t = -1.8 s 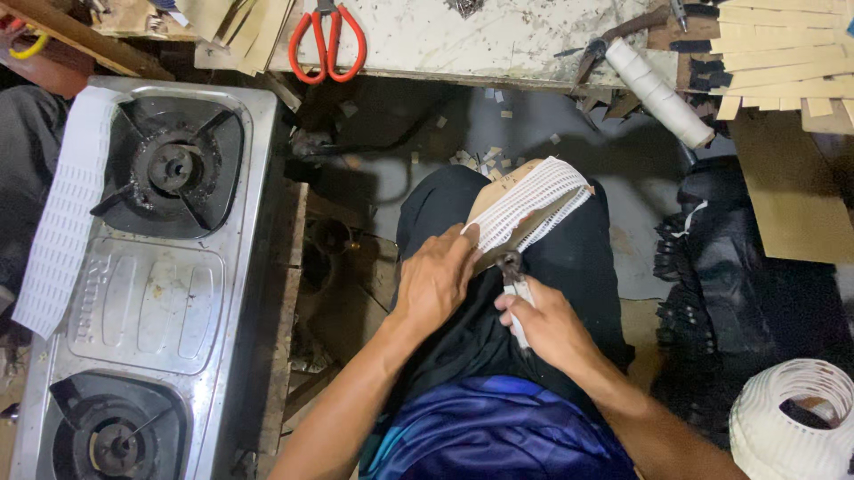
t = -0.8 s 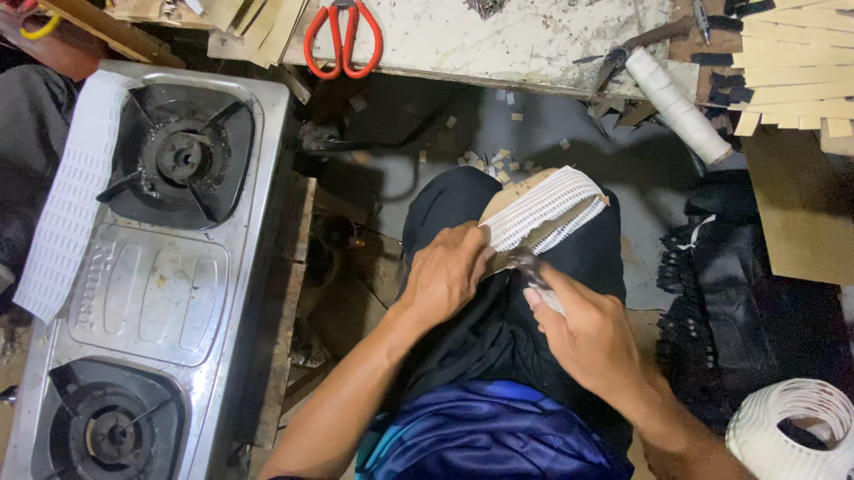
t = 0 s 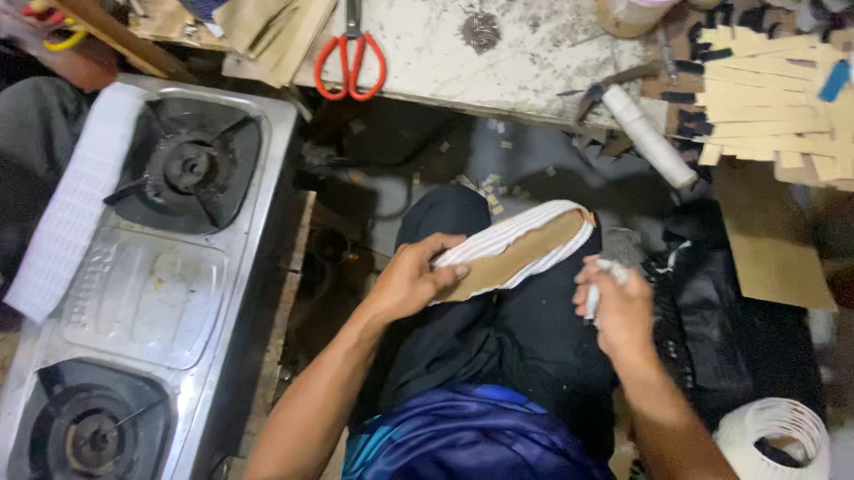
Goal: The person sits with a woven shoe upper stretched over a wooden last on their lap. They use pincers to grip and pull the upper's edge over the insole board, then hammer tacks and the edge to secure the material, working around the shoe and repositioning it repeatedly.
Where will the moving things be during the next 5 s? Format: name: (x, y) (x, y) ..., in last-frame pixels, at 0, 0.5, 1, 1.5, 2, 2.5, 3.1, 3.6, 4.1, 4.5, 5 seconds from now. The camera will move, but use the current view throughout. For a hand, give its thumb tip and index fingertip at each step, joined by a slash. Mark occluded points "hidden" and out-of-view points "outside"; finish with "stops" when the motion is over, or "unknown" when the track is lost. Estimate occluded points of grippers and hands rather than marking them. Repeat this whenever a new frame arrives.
wooden last with white woven shoe upper: (510, 251) (549, 300) (577, 279) (486, 275) (520, 317) (512, 324) (532, 331) (535, 339) (536, 338) (530, 337) (537, 334)
pincers with white-wrapped handles: (607, 273) (642, 313) (665, 359) (561, 309) (581, 315) (573, 326) (597, 321) (628, 334) (619, 324) stops
left hand: (462, 270)/(464, 244) (490, 389)/(530, 309) outside (484, 252)/(479, 198) (535, 296)/(535, 246) (498, 268)/(516, 265) (557, 313)/(549, 252) (574, 341)/(579, 279) (575, 347)/(582, 282) (569, 342)/(575, 276) (570, 323)/(584, 265)
right hand: (594, 265)/(582, 266) (601, 321)/(612, 299) (627, 334)/(659, 319) (548, 308)/(543, 289) (576, 340)/(563, 333) (571, 344)/(560, 346) (595, 338)/(585, 313) (653, 363)/(638, 350) (651, 364)/(655, 359) (645, 357)/(639, 342) (615, 338)/(611, 303)

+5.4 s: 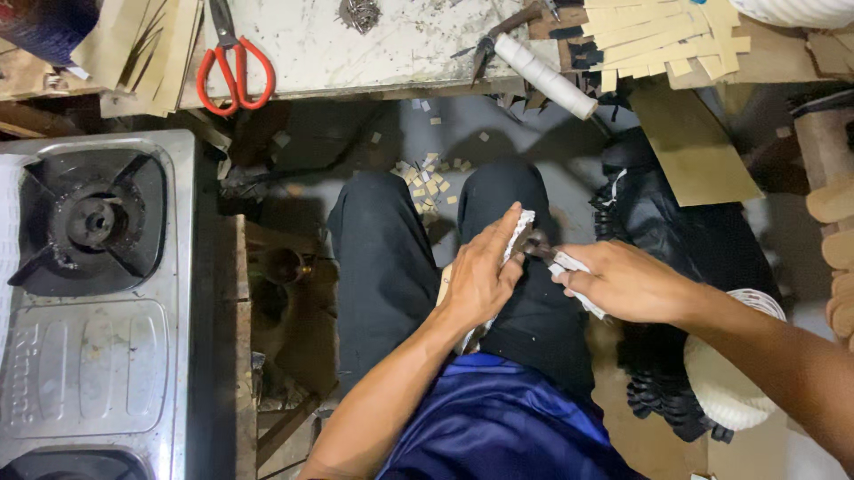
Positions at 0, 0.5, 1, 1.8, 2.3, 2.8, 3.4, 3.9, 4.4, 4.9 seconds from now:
pincers with white-wrapped handles: (564, 268) (545, 268) (545, 265) (561, 268) (551, 256) (554, 262) (554, 261) (547, 266) (529, 273) (519, 273)
left hand: (515, 260)/(516, 205) (516, 271)/(518, 210) (503, 263)/(499, 203) (509, 260)/(503, 212) (510, 258)/(502, 209) (513, 247)/(517, 211) (519, 252)/(512, 209) (518, 238)/(514, 205) (506, 233)/(509, 208) (503, 229)/(506, 209)
right hand: (561, 278)/(555, 268) (569, 290)/(542, 251) (549, 279)/(527, 243) (553, 282)/(542, 262) (556, 269)/(538, 232) (564, 277)/(558, 249) (559, 276)/(551, 235) (545, 277)/(540, 240) (527, 278)/(533, 241) (519, 291)/(527, 251)

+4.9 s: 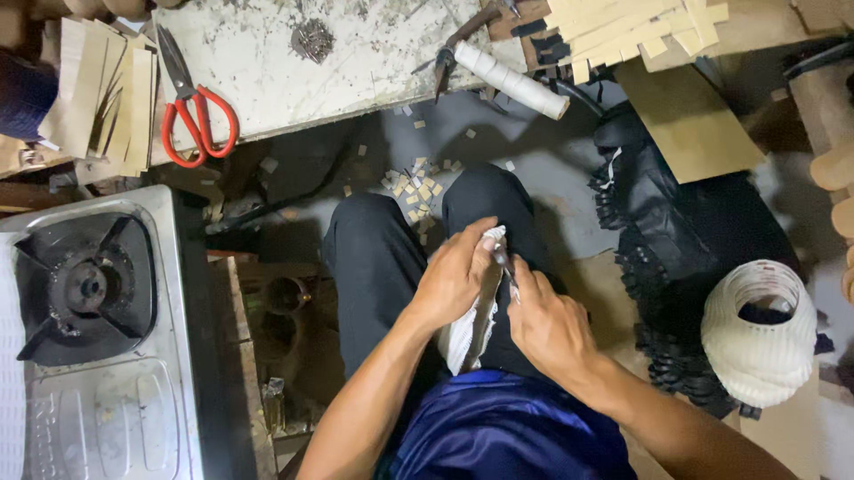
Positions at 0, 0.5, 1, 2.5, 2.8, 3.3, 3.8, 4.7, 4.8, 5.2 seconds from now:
wooden last with white woven shoe upper: (478, 304) (472, 311) (459, 304) (504, 338) (498, 335) (467, 329) (453, 297) (384, 252) (385, 257) (391, 265)
pincers with white-wrapped handles: (512, 285) (503, 289) (500, 288) (588, 327) (580, 317) (540, 329) (542, 271) (421, 253) (421, 268) (416, 281)
left hand: (488, 246)/(490, 221) (470, 281)/(480, 234) (433, 244)/(468, 237) (508, 328)/(519, 298) (496, 322)/(511, 291) (452, 315)/(476, 280) (420, 284)/(452, 229) (338, 247)/(357, 201) (341, 250)/(362, 207) (352, 253)/(381, 220)
right hand: (515, 305)/(518, 261) (504, 297)/(514, 291) (496, 298)/(496, 292) (589, 352)/(600, 352) (585, 336)/(591, 341) (528, 338)/(519, 306) (539, 298)/(506, 245) (432, 267)/(396, 220) (432, 280)/(400, 231) (432, 294)/(403, 241)

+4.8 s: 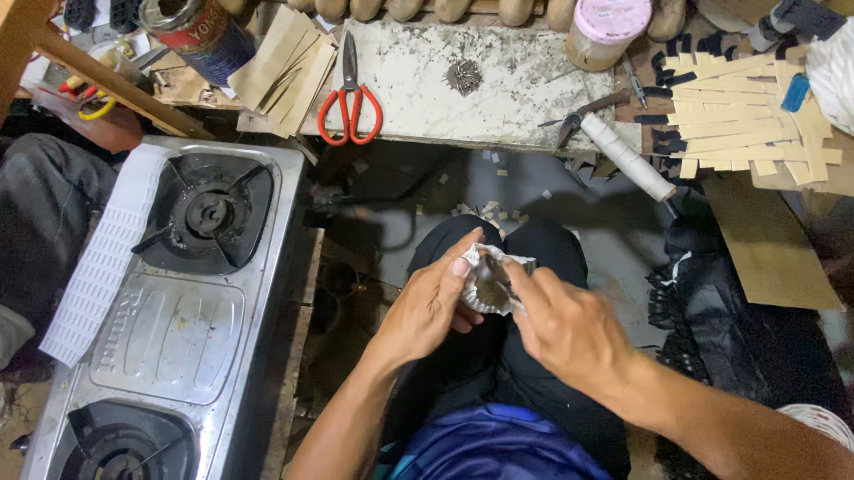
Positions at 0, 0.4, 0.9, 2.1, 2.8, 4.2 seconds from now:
wooden last with white woven shoe upper: (490, 279) (486, 289) (499, 287) (497, 292) stops
pincers with white-wrapped handles: (514, 300) (502, 310) (541, 303) (546, 318) (523, 311) (527, 340)
left hand: (461, 260)/(478, 231) (462, 267)/(485, 248) (467, 270)/(494, 248) (498, 296)/(501, 257) (480, 285)/(498, 254) (486, 299)/(492, 266)
right hand: (518, 314)/(508, 262) (511, 327)/(504, 272) (537, 318)/(518, 292) (541, 336)/(526, 312) (529, 326)/(515, 276) (519, 352)/(513, 309)

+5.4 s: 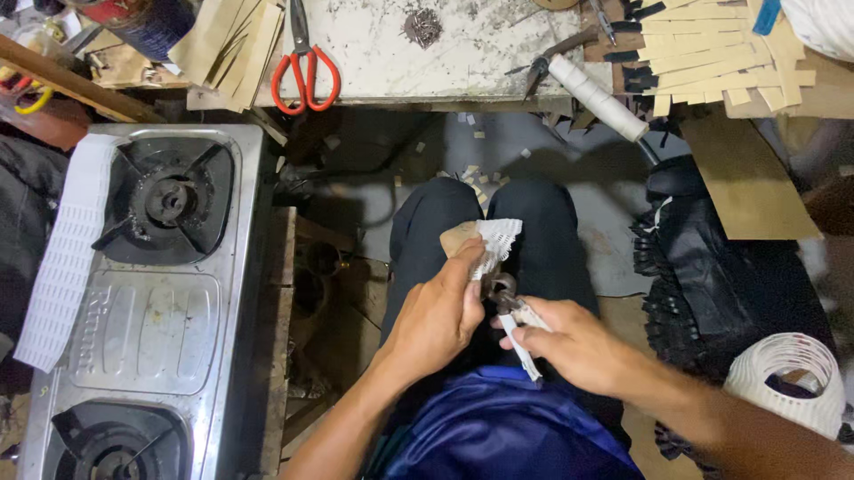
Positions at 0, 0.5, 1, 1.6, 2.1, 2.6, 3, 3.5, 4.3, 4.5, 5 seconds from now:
wooden last with white woven shoe upper: (479, 257) (475, 257) (474, 264) (478, 263) (479, 257) (482, 257) (478, 259) (475, 250) (479, 252) (476, 249) (471, 239)
pincers with white-wrapped handles: (518, 321) (501, 307) (497, 343) (515, 324) (511, 309) (491, 310) (500, 325) (501, 312) (506, 327) (498, 316) (534, 290)
left hand: (475, 289)/(475, 244) (465, 283)/(469, 244) (451, 292)/(459, 253) (469, 310)/(474, 266) (465, 289)/(469, 245) (460, 284)/(470, 253) (457, 297)/(465, 256) (456, 288)/(461, 252) (459, 295)/(465, 261) (458, 290)/(463, 261) (444, 260)/(445, 235)
right hand: (512, 331)/(495, 316) (500, 318)/(492, 279) (492, 348)/(477, 336) (508, 335)/(498, 340) (498, 316)/(489, 295) (500, 326)/(494, 290) (496, 328)/(482, 328) (493, 324)/(499, 317) (500, 328)/(502, 342) (495, 325)/(507, 332) (504, 285)/(492, 271)

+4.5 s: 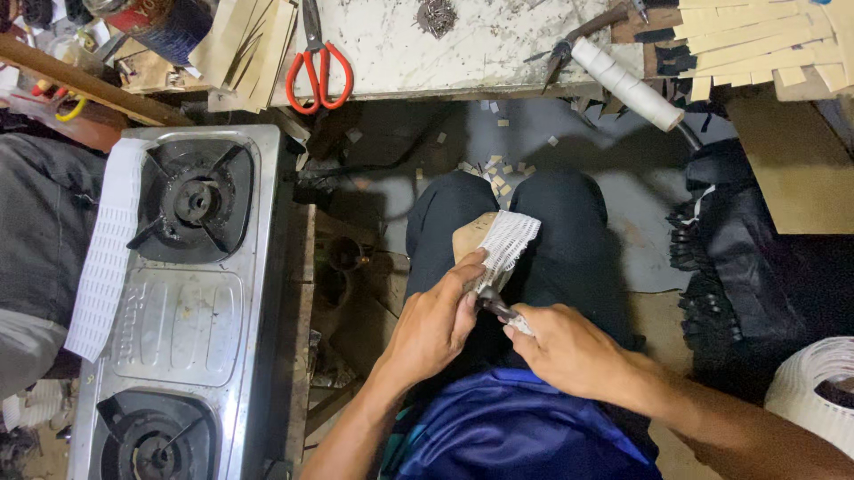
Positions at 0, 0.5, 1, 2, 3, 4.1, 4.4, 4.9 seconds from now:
wooden last with white woven shoe upper: (490, 253) (484, 244) (482, 233) (491, 274) (498, 265) stops
pincers with white-wrapped handles: (515, 321) (551, 299) (498, 299) (507, 347) stops
hammer with white-wrapped handle: (614, 75) (614, 75) (614, 75) (609, 63) (561, 283) (749, 278) (587, 216) (713, 205)
left hand: (471, 297)/(475, 266) (455, 265)/(457, 239) (442, 255)/(450, 225) (492, 183)/(491, 191) (525, 182)/(528, 180) (487, 141)/(532, 169) (495, 145)/(535, 170) (484, 141)/(533, 165)
right hand: (511, 332)/(524, 339) (517, 295)/(505, 279) (485, 299)/(486, 300) (589, 77)/(611, 39) (556, 298)/(562, 281) (666, 260)/(667, 252) (573, 244)/(574, 232) (643, 207)/(660, 165)

